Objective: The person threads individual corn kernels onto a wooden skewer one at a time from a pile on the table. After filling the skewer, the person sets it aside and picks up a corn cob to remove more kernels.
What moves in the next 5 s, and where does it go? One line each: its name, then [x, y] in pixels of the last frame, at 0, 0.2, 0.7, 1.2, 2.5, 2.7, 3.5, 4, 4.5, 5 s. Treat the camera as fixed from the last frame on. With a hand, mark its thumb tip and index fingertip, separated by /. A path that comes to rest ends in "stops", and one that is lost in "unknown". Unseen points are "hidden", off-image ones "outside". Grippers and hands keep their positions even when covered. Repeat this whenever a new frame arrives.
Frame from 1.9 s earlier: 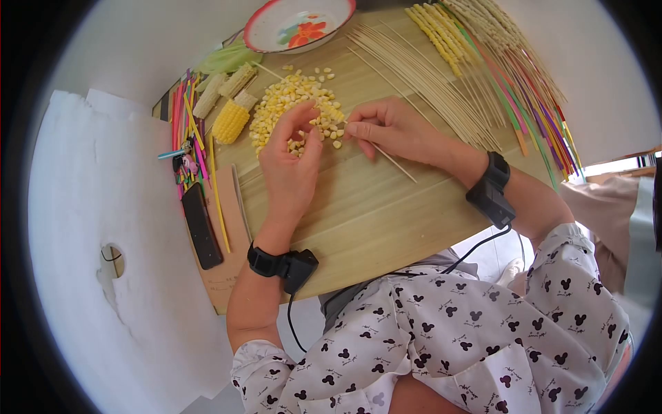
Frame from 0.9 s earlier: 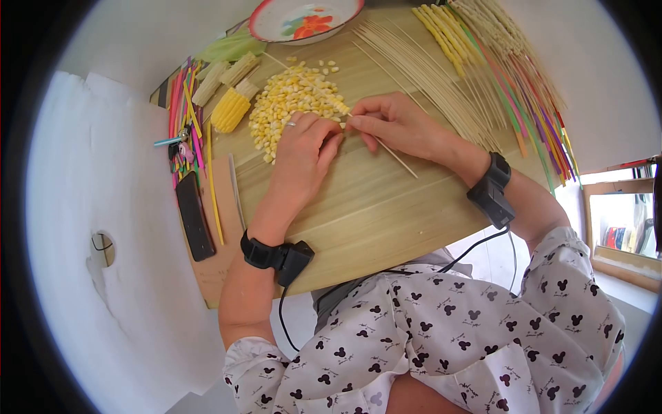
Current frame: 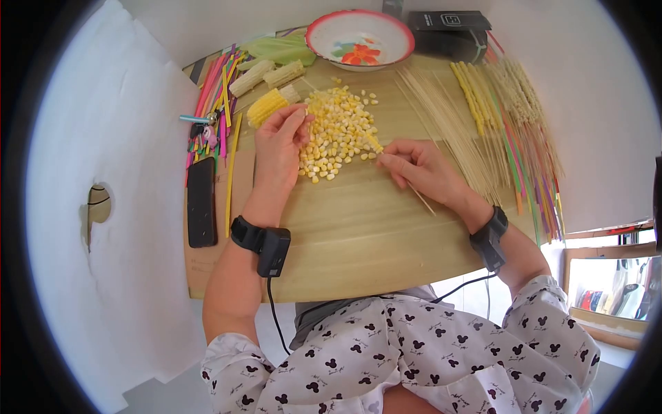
wooden skewer with corn kernels: [370, 141] [374, 140] [373, 142] [369, 145] [356, 160] [352, 159] [355, 160] stops
left hand: [300, 113]/[305, 108] [303, 112]/[307, 106] [312, 111]/[314, 104] [300, 104]/[300, 100] [277, 119]/[284, 116] [274, 119]/[282, 117] [272, 120]/[278, 115] stops
right hand: [385, 159]/[385, 171] [386, 161]/[386, 173] [385, 159]/[384, 172] [383, 161]/[381, 172] [378, 180]/[382, 189] stops

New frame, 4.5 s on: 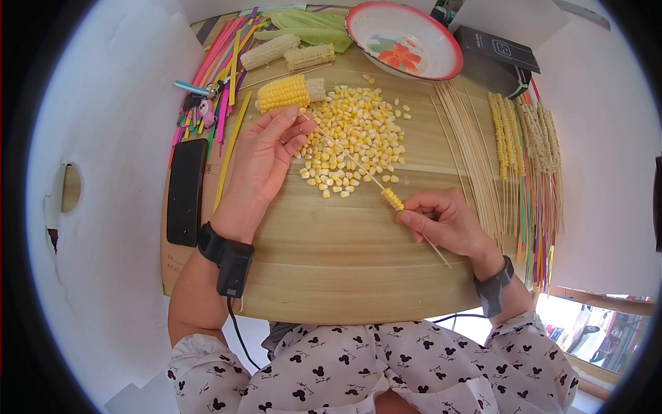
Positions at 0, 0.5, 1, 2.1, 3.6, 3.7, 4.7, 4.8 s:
wooden skewer with corn kernels: [382, 187] [381, 189] [382, 189] [383, 190] [382, 187] [394, 178] [399, 171] [399, 171]
corn kernel: [302, 111] [305, 110] [306, 110] [310, 113] [386, 190] hidden hidden hidden
left hand: [289, 111]/[297, 109] [291, 112]/[297, 107] [292, 113]/[300, 106] [296, 118]/[304, 114] [380, 194]/[382, 184] [377, 184]/[378, 175] [364, 189]/[365, 182] [364, 189]/[365, 182]

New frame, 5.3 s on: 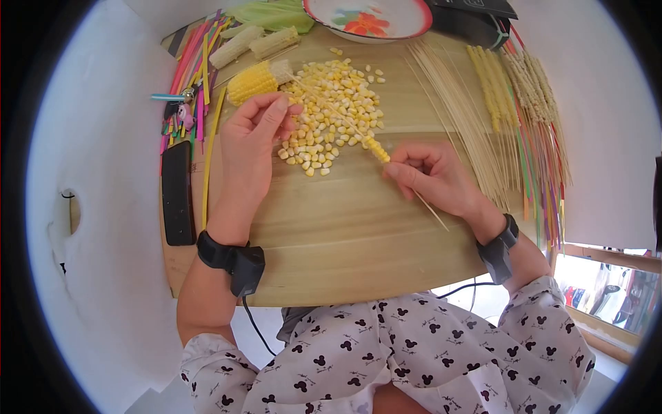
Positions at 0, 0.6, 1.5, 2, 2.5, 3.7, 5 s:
wooden skewer with corn kernels: [369, 141] [360, 154] [360, 155] [362, 156] [365, 155] [363, 155] [361, 149]
corn kernel: hidden [269, 95] [268, 94] [268, 94] hidden [267, 94] [331, 125]
left hand: [287, 104]/[292, 102] [257, 100]/[268, 94] stops

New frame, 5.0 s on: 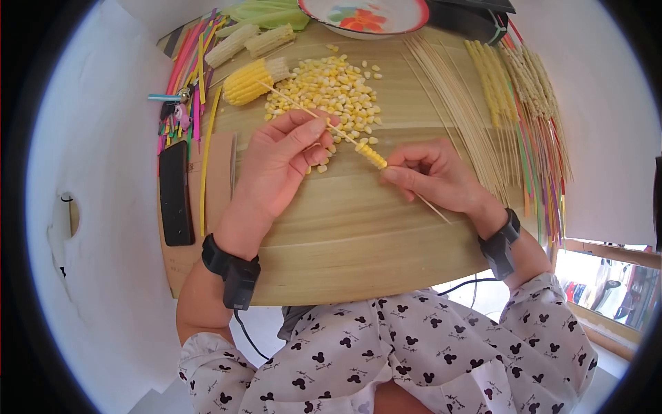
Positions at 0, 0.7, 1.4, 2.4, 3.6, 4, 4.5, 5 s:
wooden skewer with corn kernels: [358, 146] [365, 136] [367, 131] [359, 141] [366, 144] stops
left hand: [312, 121]/[321, 116] [339, 137]/[341, 128] [326, 162]/[326, 151] [311, 137]/[311, 130] [294, 113]/[294, 103] [288, 110]/[285, 99] [285, 104]/[283, 96] [294, 112]/[292, 105]
right hand: [387, 175]/[392, 186] [389, 169]/[392, 180] [389, 161]/[394, 174] [385, 171]/[390, 179] [394, 171]/[400, 178] stops

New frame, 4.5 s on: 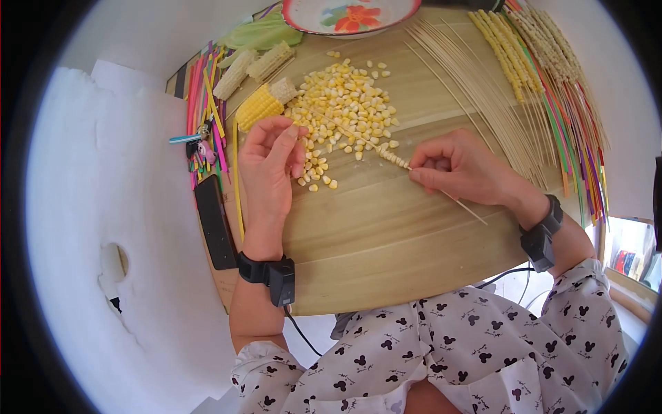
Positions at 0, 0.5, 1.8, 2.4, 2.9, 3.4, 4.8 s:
wooden skewer with corn kernels: [384, 153] [386, 150] [393, 130] [395, 134] stops
partly shelled yellow corn cob: [264, 105] [264, 105] [264, 105] [267, 105] [260, 95] [246, 100] [239, 126]
left hand: [293, 129]/[290, 120] [305, 133]/[301, 127] [307, 138]/[299, 125] [263, 127]/[233, 110] [254, 120]/[228, 108] [208, 122]/[223, 101] [203, 136]/[221, 122]
right hand: [417, 177]/[420, 181] [417, 174]/[426, 182] [417, 160]/[422, 161] [412, 141]/[420, 142] [365, 205]/[367, 206] unknown

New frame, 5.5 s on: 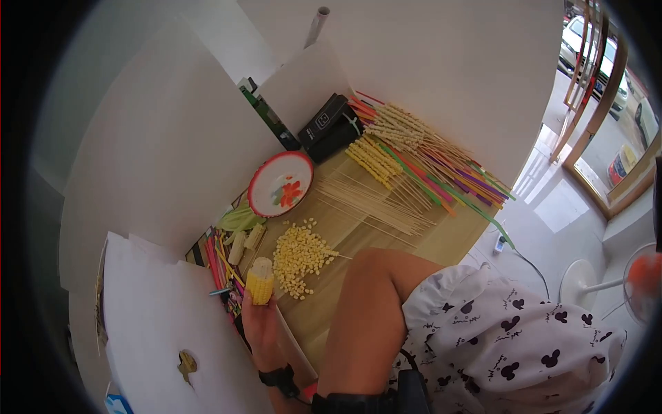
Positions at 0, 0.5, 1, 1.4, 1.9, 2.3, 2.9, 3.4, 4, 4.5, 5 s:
wooden skewer with corn kernels: [331, 253] [331, 253] [331, 253] [331, 253] [331, 253] [330, 253] [335, 233] [323, 231] stops
partly shelled yellow corn cob: [260, 282] [253, 292] [258, 268] [254, 259] [263, 266] [263, 263] [265, 264] [270, 262] [283, 273] stops
left hand: [246, 293]/[253, 280] [241, 302]/[250, 292] [239, 275]/[247, 267] [236, 262]/[247, 255] [244, 271]/[251, 263] [245, 270]/[254, 262] [246, 270]/[255, 261] [254, 267]/[260, 261] [268, 268]/[274, 264] stops
right hand: outside outside outside outside [330, 267]/[336, 260] [345, 258]/[350, 254] [353, 235]/[355, 232] [318, 244]/[324, 241] [289, 269]/[306, 276] [292, 273]/[310, 287] [295, 267]/[310, 289]

